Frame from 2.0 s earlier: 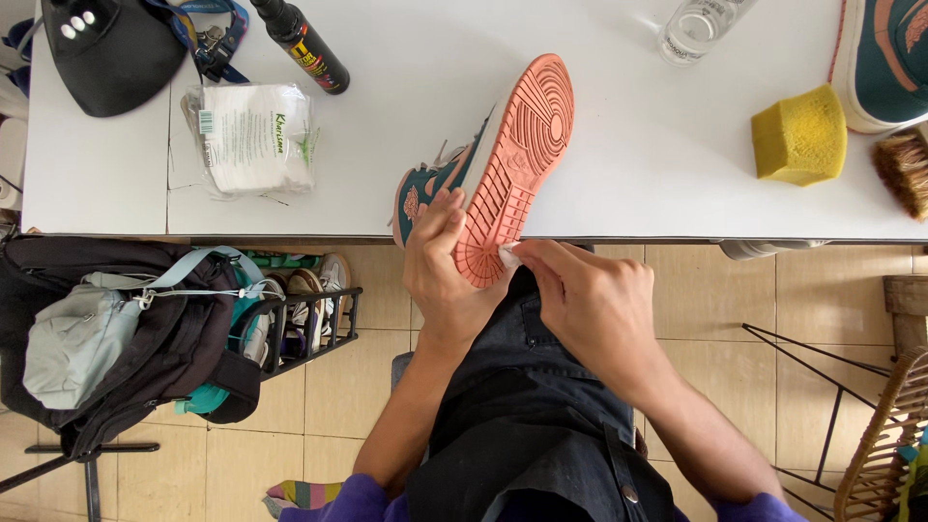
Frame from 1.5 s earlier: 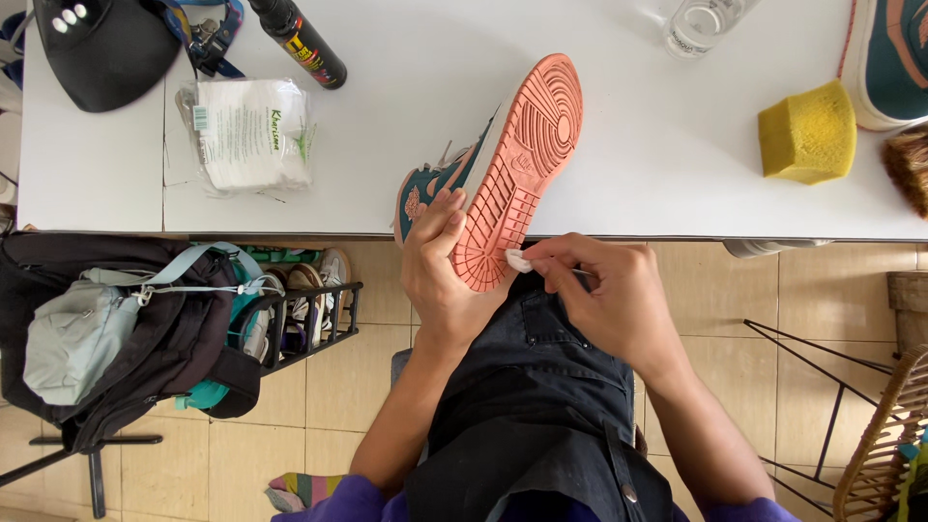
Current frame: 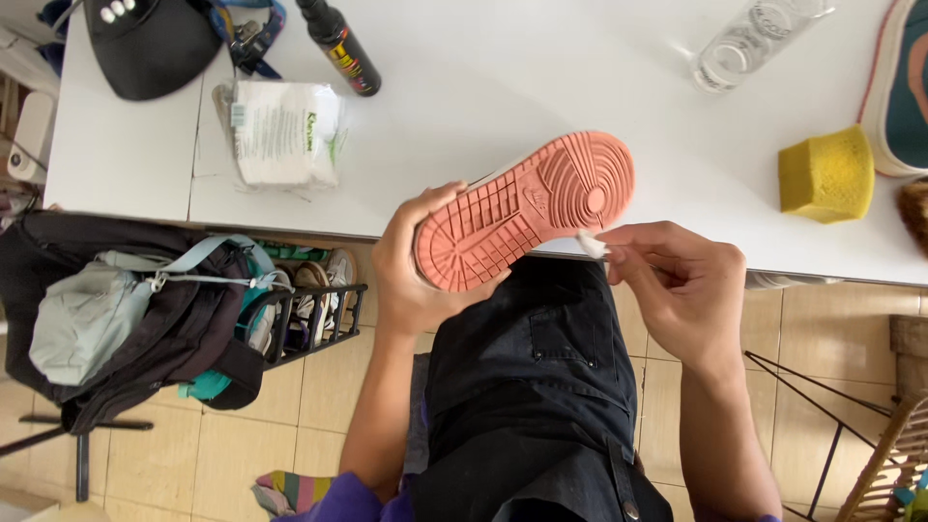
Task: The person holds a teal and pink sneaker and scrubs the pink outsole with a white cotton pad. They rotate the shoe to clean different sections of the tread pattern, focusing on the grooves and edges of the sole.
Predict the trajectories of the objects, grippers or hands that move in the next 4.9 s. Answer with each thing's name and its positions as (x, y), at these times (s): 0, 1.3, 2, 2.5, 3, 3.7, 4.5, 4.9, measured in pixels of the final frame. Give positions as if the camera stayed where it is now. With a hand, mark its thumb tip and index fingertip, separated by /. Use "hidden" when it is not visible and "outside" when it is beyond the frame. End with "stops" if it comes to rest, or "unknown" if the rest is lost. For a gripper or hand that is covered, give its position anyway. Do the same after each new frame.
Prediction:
teal and pink sneaker: (525, 209) (537, 208) (549, 190) (553, 211) (552, 210) (553, 208) (550, 207) (550, 200)
white cotton pad: (592, 245) (554, 253) (531, 269) (583, 249) (554, 266) (537, 281) (554, 270) (520, 287)
left hand: (515, 271)/(452, 195) (526, 271)/(467, 206) (551, 268)/(479, 213) (547, 270)/(481, 210) (547, 273)/(477, 218) (540, 263)/(483, 207) (534, 267)/(492, 218) (524, 254)/(498, 215)
right hand: (612, 248)/(601, 245) (561, 251)/(550, 243) (546, 275)/(551, 285) (596, 253)/(585, 262) (577, 270)/(567, 266) (566, 282)/(551, 279) (583, 271)/(572, 271) (544, 288)/(533, 288)

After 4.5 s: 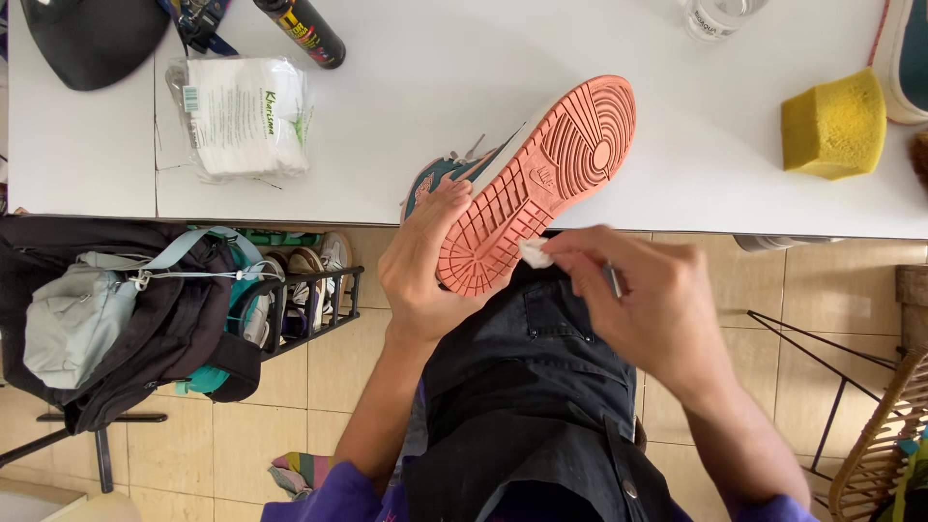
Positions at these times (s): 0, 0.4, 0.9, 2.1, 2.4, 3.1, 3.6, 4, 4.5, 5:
teal and pink sneaker: (528, 183) (527, 175) (528, 173) (517, 176) (522, 176) (520, 171) (511, 168) stops
white cotton pad: (535, 252) (501, 271) (534, 256) (528, 248) (516, 269) (501, 267) (493, 258) (493, 260) (486, 275) (506, 264)
left hand: (515, 248)/(465, 199) (503, 236)/(471, 195) (515, 237)/(475, 191) (515, 238)/(464, 193) (515, 243)/(468, 195) (502, 243)/(467, 190) (493, 238)/(457, 182) (502, 233)/(459, 188) (491, 230)/(452, 190) (502, 233)/(459, 190)
right hand: (566, 251)/(553, 253) (527, 270)/(515, 271) (561, 257)/(550, 258) (547, 251)/(538, 251) (543, 271)/(532, 263) (533, 272)/(518, 274) (526, 257)/(512, 258) (524, 258)/(510, 256) (518, 275)/(499, 277) (535, 264)/(526, 266)

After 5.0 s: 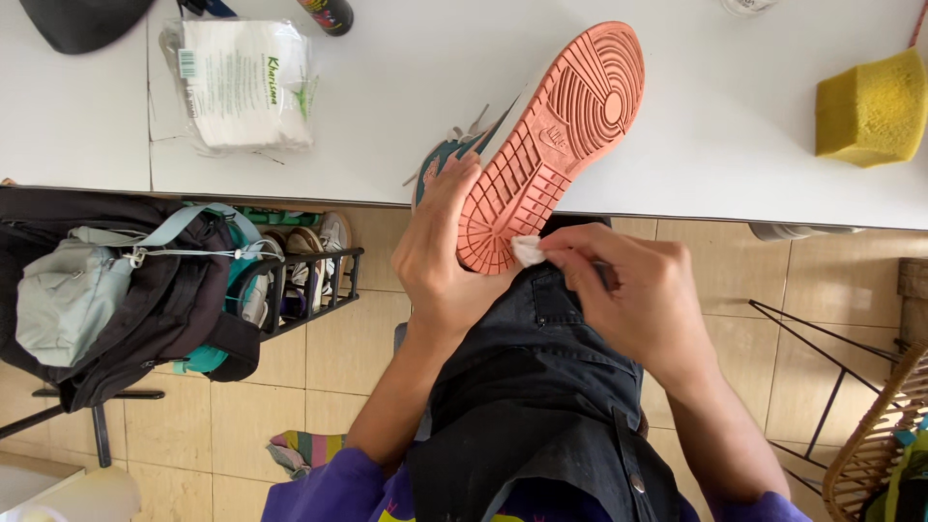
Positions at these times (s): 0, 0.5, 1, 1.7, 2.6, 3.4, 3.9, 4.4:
teal and pink sneaker: (539, 146) (541, 143) (539, 127) (525, 175) (534, 157) (539, 161) (546, 183) (547, 227)
white cotton pad: (526, 249) (519, 255) (522, 233) (617, 220) (525, 251) (527, 258) (605, 238) (574, 263)
left hand: (523, 216)/(480, 169) (513, 222)/(484, 164) (516, 216)/(471, 160) (502, 248)/(431, 152) (546, 238)/(468, 177) (548, 240)/(474, 183) (547, 241)/(488, 179) (543, 292)/(482, 180)
right hand: (557, 250)/(547, 251) (555, 256)/(544, 261) (546, 236)/(542, 240) (632, 224)/(630, 217) (594, 264)/(544, 255) (592, 262)/(541, 262) (639, 242)/(629, 243) (605, 265)/(596, 259)

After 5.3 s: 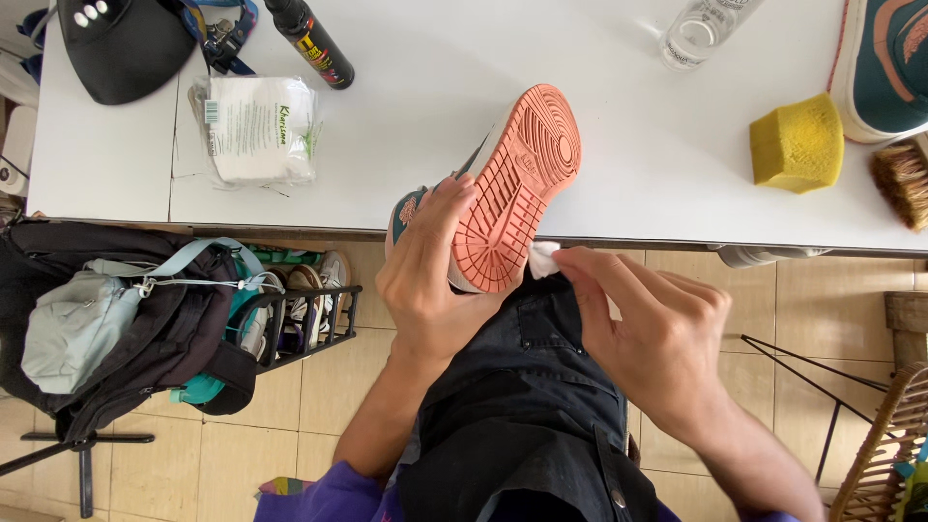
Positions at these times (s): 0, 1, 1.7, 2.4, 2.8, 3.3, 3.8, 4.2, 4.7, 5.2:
teal and pink sneaker: (505, 191) (475, 235) (515, 205) (451, 281) (466, 314) (469, 283) (466, 284) (464, 286) (468, 274) (486, 240)
white cotton pad: (542, 258) (538, 244) (520, 269) (540, 260) (490, 244) (480, 229) (490, 227) (479, 230) (483, 250) (524, 179)
left hand: (516, 237)/(470, 192) (482, 295)/(436, 186) (533, 271)/(478, 197) (414, 329)/(444, 215) (449, 303)/(510, 242) (467, 272)/(512, 219) (449, 274)/(496, 218) (446, 282)/(504, 226) (444, 300)/(511, 232) (512, 223)/(518, 153)
right hand: (569, 256)/(564, 261) (566, 241)/(560, 235) (589, 263)/(535, 272) (555, 250)/(550, 245) (504, 243)/(492, 237) (508, 235)/(487, 233) (516, 223)/(504, 223) (504, 224)/(492, 225) (514, 239)/(496, 241) (545, 183)/(540, 181)

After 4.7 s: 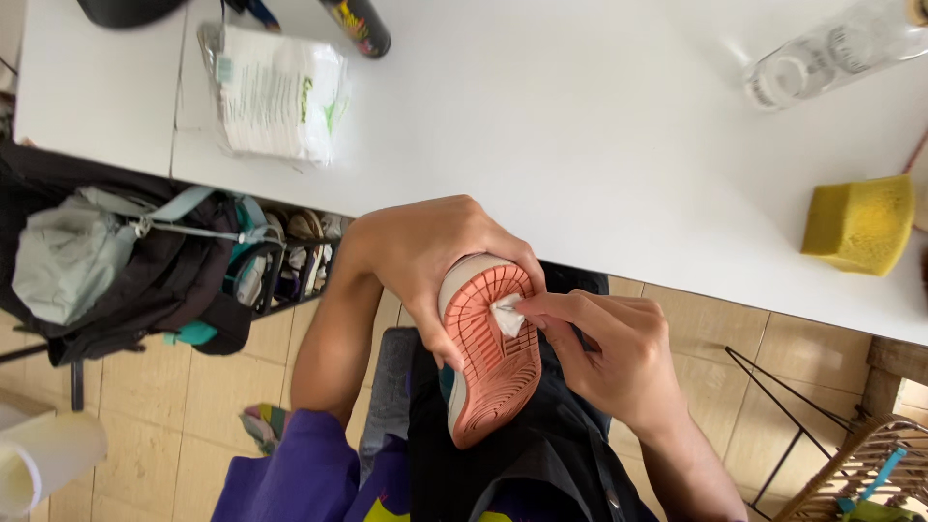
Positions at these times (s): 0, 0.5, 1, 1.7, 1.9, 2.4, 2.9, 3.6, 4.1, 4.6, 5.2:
teal and pink sneaker: (490, 348) (509, 283) (527, 263) (533, 266) (534, 268) (544, 270) (543, 262) (545, 254) stops
white cotton pad: (508, 313) (562, 229) (550, 219) (554, 204) (570, 215) (595, 199) (581, 212) (584, 199) (580, 207) (571, 209) (588, 215)
left hand: (462, 376)/(542, 307) (540, 274)/(558, 189) (539, 273)/(578, 178) (534, 267)/(578, 182) (548, 262)/(584, 185) (552, 269)/(594, 181) (559, 260)/(596, 179) (561, 265)/(596, 177) (565, 262)/(595, 174) (561, 272)/(588, 183) (564, 266)/(597, 175)
right hand: (542, 307)/(524, 309) (583, 238)/(578, 234) (560, 222)/(557, 213) (586, 216)/(566, 216) (610, 247)/(579, 225) (634, 202)/(618, 205) (624, 236)/(590, 220) (615, 213)/(593, 217) (617, 240)/(587, 215) (597, 215)/(585, 214) (604, 221)/(593, 222)

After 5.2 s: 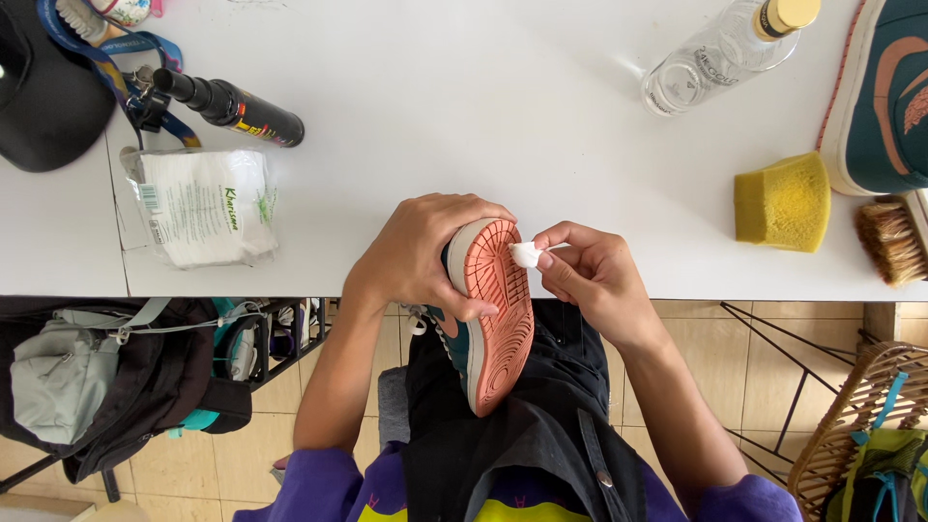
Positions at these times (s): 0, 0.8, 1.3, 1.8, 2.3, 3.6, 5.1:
white cotton pad: (525, 254) (499, 261) (501, 256) (501, 253) (516, 245) (498, 246) (500, 248)
left hand: (503, 322)/(517, 224) (498, 302)/(507, 225) (490, 321)/(501, 222) (489, 315)/(502, 220) (494, 322)/(505, 220) (497, 318)/(499, 216) (502, 316)/(504, 217)
right hand: (541, 257)/(531, 259) (566, 282)/(509, 262) (528, 258)/(518, 256) (528, 254)/(515, 252) (544, 242)/(533, 246) (524, 249)/(513, 250) (527, 255)/(520, 261)

